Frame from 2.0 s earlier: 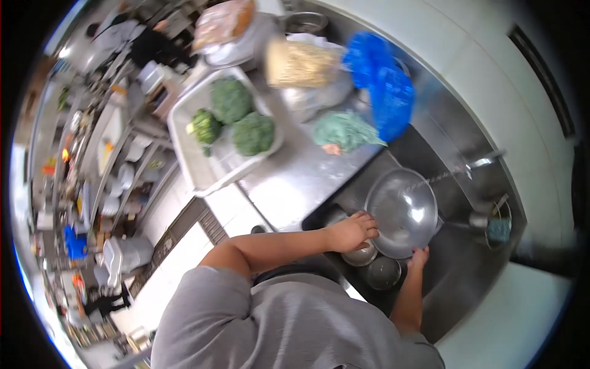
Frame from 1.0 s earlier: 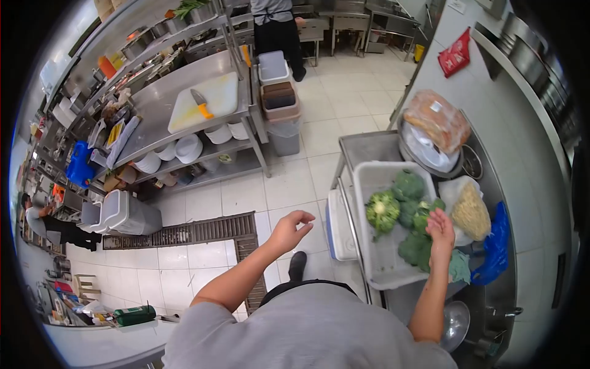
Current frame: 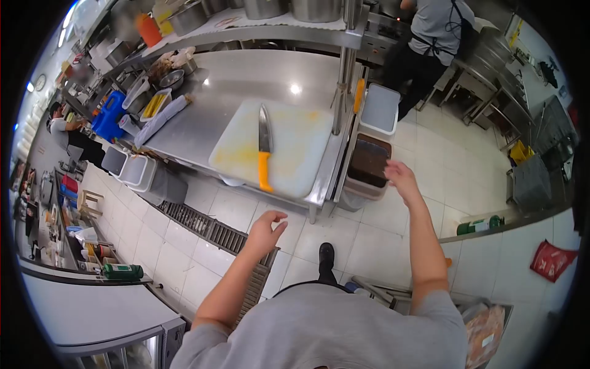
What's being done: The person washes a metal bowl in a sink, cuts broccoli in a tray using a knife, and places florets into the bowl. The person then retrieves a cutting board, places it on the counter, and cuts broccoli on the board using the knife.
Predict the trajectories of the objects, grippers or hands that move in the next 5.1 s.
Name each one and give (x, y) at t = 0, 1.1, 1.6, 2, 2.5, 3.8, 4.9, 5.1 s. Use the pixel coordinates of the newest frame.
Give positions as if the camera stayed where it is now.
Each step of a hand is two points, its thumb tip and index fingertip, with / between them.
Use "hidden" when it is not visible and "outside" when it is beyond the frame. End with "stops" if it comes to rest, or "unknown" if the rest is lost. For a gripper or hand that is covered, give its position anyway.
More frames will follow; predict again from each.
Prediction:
small orange-handled knife: (358, 100) (465, 156) (422, 329) outside outside (344, 177) stops
large orange-handled knife: (265, 148) (265, 148) (265, 148) (265, 148) (265, 148) (358, 182) outside outside
left hand: (285, 224)/(284, 216) (364, 213)/(369, 206) (443, 310)/(440, 317) outside outside (341, 230)/(348, 215) outside outside
right hand: (386, 172)/(387, 162) (488, 184)/(497, 178) (411, 366)/(414, 340) outside outside (339, 260)/(362, 236) outside outside

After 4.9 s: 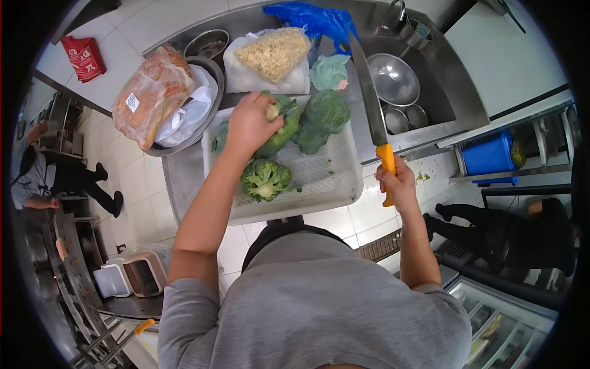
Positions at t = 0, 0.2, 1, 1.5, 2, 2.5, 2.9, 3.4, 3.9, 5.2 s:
large orange-handled knife: (374, 120) (366, 129) (339, 160) (329, 151) (341, 154) (344, 154) (326, 150) (331, 148) (344, 155) (344, 136)
broccoli head: (279, 120) (270, 130) (252, 153) (274, 130) (298, 110) (303, 109) (294, 107) (296, 112) (294, 114) (282, 104)
left hand: (282, 117)/(272, 98) (284, 129)/(270, 100) (266, 136)/(261, 116) (269, 129)/(267, 112) (279, 126)/(270, 109) (277, 124)/(270, 109) (262, 123)/(254, 108) (265, 126)/(258, 113) (261, 124)/(255, 111) (262, 101)/(249, 90)
right hand: (382, 172)/(378, 157) (377, 181)/(373, 165) (361, 211)/(359, 197) (357, 193)/(356, 169) (369, 198)/(363, 168) (366, 192)/(356, 163) (348, 192)/(332, 161) (347, 179)/(332, 151) (355, 176)/(339, 145) (371, 176)/(358, 144)

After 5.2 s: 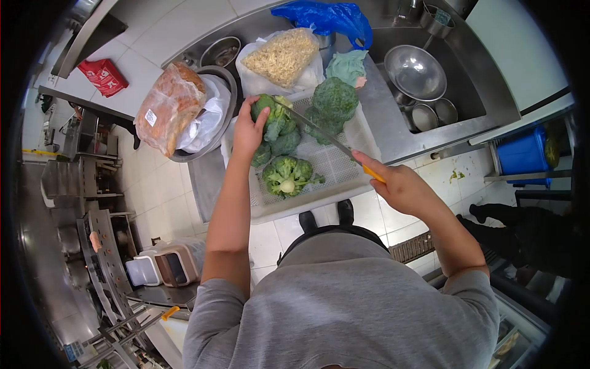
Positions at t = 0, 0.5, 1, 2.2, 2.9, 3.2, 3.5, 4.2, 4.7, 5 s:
large orange-handled knife: (336, 145) (327, 149) (331, 151) (349, 152) (325, 151) (327, 149) (327, 144) (365, 128) (352, 150) (348, 143)
broccoli head: (273, 116) (271, 118) (275, 125) (273, 121) (267, 128) (269, 127) (270, 128) (259, 114) stops
broccoli stalk piece: hidden hidden hidden hidden hidden hidden hidden (292, 107) (281, 106) (281, 104)
left hand: (267, 109)/(255, 99) (264, 118)/(253, 104) (271, 128)/(259, 114) (262, 127)/(248, 106) (262, 124)/(244, 119) (264, 122)/(244, 116) (265, 128)/(248, 118) (304, 124)/(295, 105) (280, 118)/(271, 107) (287, 119)/(269, 109)
right hand: (375, 184)/(359, 151) (355, 184)/(340, 156) (355, 178)/(341, 148) (386, 191)/(373, 159) (358, 181)/(341, 152) (359, 177)/(342, 148) (351, 165)/(339, 139) (389, 163)/(383, 131) (380, 185)/(372, 154) (380, 173)/(366, 145)

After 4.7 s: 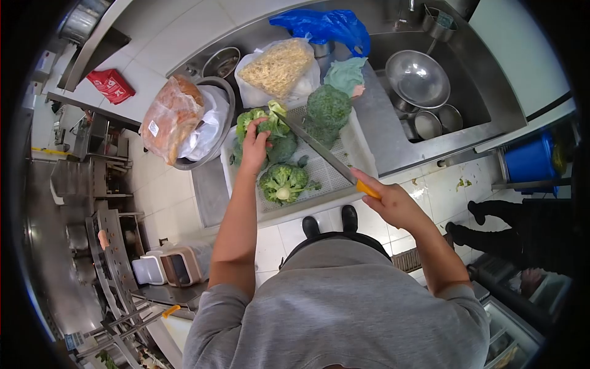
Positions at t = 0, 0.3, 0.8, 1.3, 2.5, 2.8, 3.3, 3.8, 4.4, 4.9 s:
large orange-handled knife: (336, 164) (334, 156) (340, 158) (345, 159) (426, 110) (388, 126) (355, 159) (337, 150) (358, 122) (408, 117)
broccoli stalk piece: (275, 118) (275, 116) (293, 119) (293, 119) (295, 117) (284, 116) (293, 127) (289, 136) (309, 160) (309, 160)
broccoli floret: hidden hidden (272, 130) (319, 160) (417, 88) stops
left hand: (272, 130)/(264, 120) (279, 131)/(262, 121) (281, 134)/(264, 121) (306, 167)/(299, 153) (302, 124)/(292, 104) (285, 115)/(272, 106) (299, 134)/(283, 123) (292, 141)/(282, 131) (291, 141)/(283, 121) (290, 123)/(289, 112)
right hand: (366, 199)/(356, 168) (367, 186)/(352, 158) (362, 177)/(347, 152) (378, 207)/(372, 173) (439, 157)/(442, 126) (413, 167)/(407, 134) (390, 193)/(378, 161) (374, 176)/(360, 149) (387, 157)/(378, 126) (428, 164)/(428, 130)

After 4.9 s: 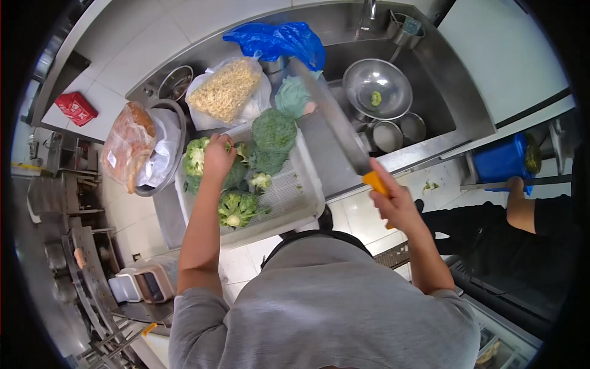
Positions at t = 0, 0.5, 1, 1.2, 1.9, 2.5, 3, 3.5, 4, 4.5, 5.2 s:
large orange-handled knife: (350, 146) (378, 143) (394, 132) (414, 119) (432, 124) (412, 121) (379, 152) (371, 141) (375, 138) (373, 134) (432, 121)
broccoli floret: hidden hidden (291, 179) (341, 93) (358, 88) (358, 88) (358, 88) (358, 88) (358, 88) (358, 88) hidden
small broccoli floret: hidden hidden hidden hidden hidden (240, 182) (243, 167) (326, 124) (322, 123) (318, 125) (364, 89)
left hand: (237, 150)/(235, 138) (244, 165)/(244, 155) (301, 170)/(305, 153) (336, 91)/(328, 79) (269, 176)/(262, 162) (245, 191)/(242, 177) (246, 168)/(243, 160) (326, 125)/(322, 122) (323, 124)/(318, 123) (320, 126)/(313, 127) (367, 84)/(369, 81)
right hand: (372, 194)/(373, 159) (394, 196)/(397, 164) (405, 180)/(410, 149) (417, 176)/(427, 145) (427, 175)/(442, 146) (410, 172)/(425, 142) (381, 203)/(393, 172) (393, 174)/(388, 149) (404, 162)/(391, 141) (400, 157)/(385, 139) (446, 150)/(445, 133)

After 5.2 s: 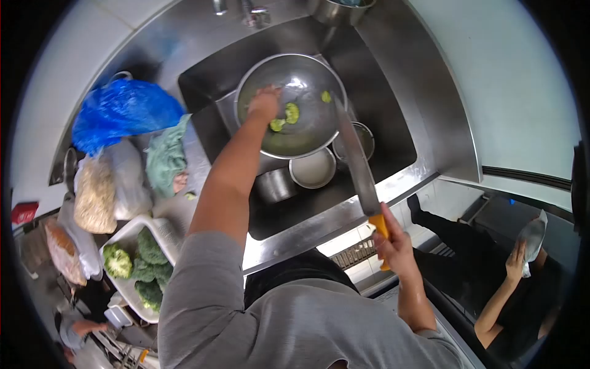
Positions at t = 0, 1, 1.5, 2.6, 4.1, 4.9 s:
large orange-handled knife: (362, 180) (230, 253) (233, 261) (168, 309) (135, 320) (158, 332)
broccoli head: (117, 261) (117, 261) (117, 261) (120, 265) (130, 300) (121, 303)
left hand: (274, 99)/(280, 90) (203, 231)/(193, 228) (202, 222)/(194, 226) (126, 275)/(111, 270) (142, 309)/(114, 303) (124, 311)/(115, 297)
right hand: (375, 237)/(381, 205) (295, 265)/(270, 245) (293, 269)/(265, 253) (236, 324)/(216, 305) (167, 300)/(151, 291) (131, 335)/(105, 300)

